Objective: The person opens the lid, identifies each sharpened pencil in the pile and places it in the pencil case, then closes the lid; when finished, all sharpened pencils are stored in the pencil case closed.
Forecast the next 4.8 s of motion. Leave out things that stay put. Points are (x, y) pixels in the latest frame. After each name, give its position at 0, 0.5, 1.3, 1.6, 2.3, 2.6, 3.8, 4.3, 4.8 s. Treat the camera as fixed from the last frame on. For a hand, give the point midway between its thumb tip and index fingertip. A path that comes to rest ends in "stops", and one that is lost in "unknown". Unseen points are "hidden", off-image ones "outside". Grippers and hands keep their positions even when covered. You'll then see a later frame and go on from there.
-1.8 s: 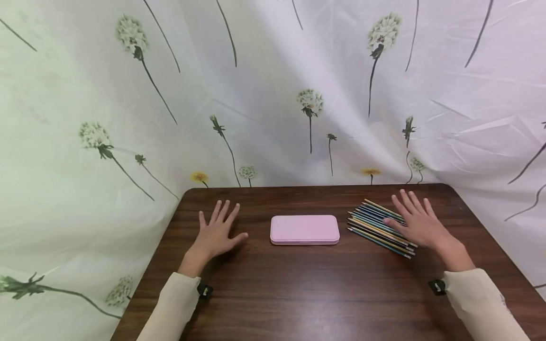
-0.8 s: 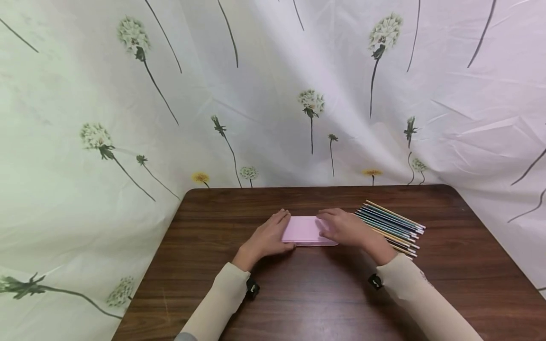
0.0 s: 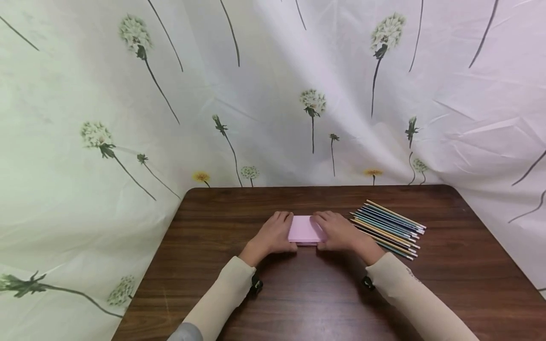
pink pencil case: (305, 230) (305, 230) (305, 229) (306, 228) (306, 229) (306, 224) (306, 219) stops
left hand: (283, 230) (284, 230) (284, 230) (285, 230) (268, 226) stops
right hand: (303, 231) (303, 234) (303, 233) (305, 231) (308, 222) (313, 201) (321, 195) (327, 188) (352, 187)

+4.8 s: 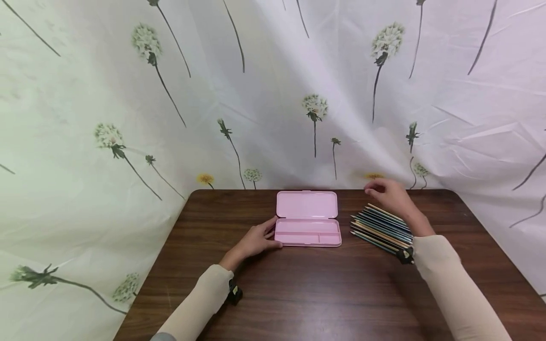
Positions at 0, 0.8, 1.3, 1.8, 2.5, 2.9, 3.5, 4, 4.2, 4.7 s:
teal pencil: (380, 244) (380, 244) (380, 244) (381, 247) (380, 246) (380, 242) (364, 214) (343, 206) (335, 206) (313, 208)
right hand: (354, 190) (397, 233) (397, 257) (393, 260) (393, 255) (393, 252) (374, 224) (352, 211) (342, 209) (322, 210)

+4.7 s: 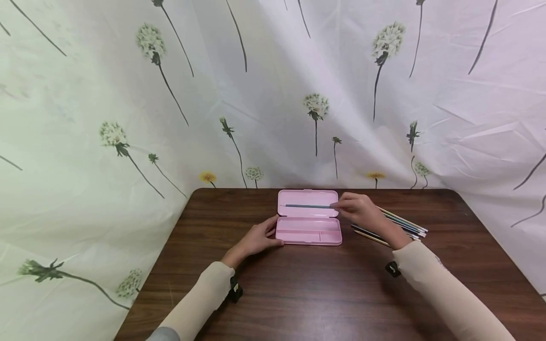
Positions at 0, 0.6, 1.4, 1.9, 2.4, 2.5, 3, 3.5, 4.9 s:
teal pencil: (314, 207) (312, 216) (309, 229) hidden hidden hidden hidden hidden hidden
right hand: (323, 209) (321, 217) (316, 230) (318, 226) (346, 220) (354, 222) (383, 240) (389, 247) (391, 245)

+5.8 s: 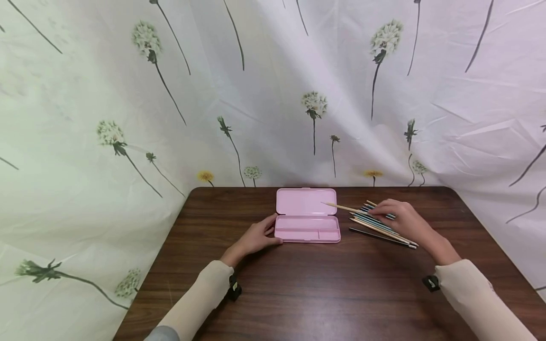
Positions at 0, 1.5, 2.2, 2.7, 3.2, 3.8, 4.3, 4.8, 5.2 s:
yellow pencil: (358, 210) (311, 215) (308, 225) stops
right hand: (363, 216) (314, 214) (310, 225) (311, 225) (326, 213) (365, 215) (384, 229) (386, 236) (384, 236)

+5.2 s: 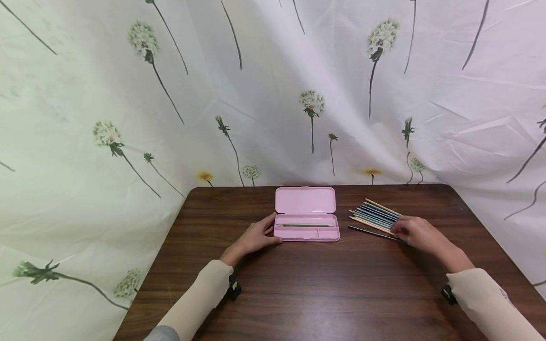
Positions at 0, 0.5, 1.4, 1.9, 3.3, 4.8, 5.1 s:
yellow pencil: (381, 229) (382, 229) (380, 226) (368, 217) (309, 205) (307, 222) (307, 222)
right hand: (383, 234) (382, 235) (382, 233) (371, 222) (312, 205) (312, 223) (312, 223)

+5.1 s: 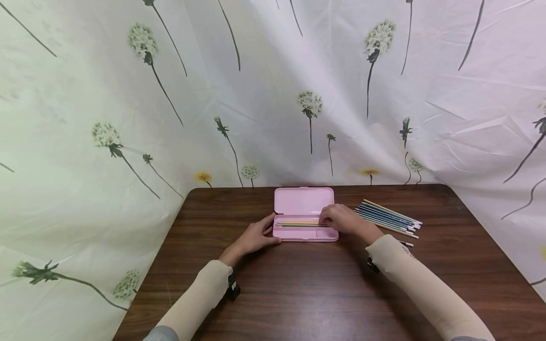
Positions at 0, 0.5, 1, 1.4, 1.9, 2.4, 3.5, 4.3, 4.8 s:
light blue pencil: hidden hidden (381, 223) (381, 223) (381, 223) (382, 223) (381, 221) (367, 199) (343, 192)
right hand: (311, 223) (316, 217) (347, 203) (373, 208) (389, 226) (389, 231) (393, 228) (375, 205) (350, 196)

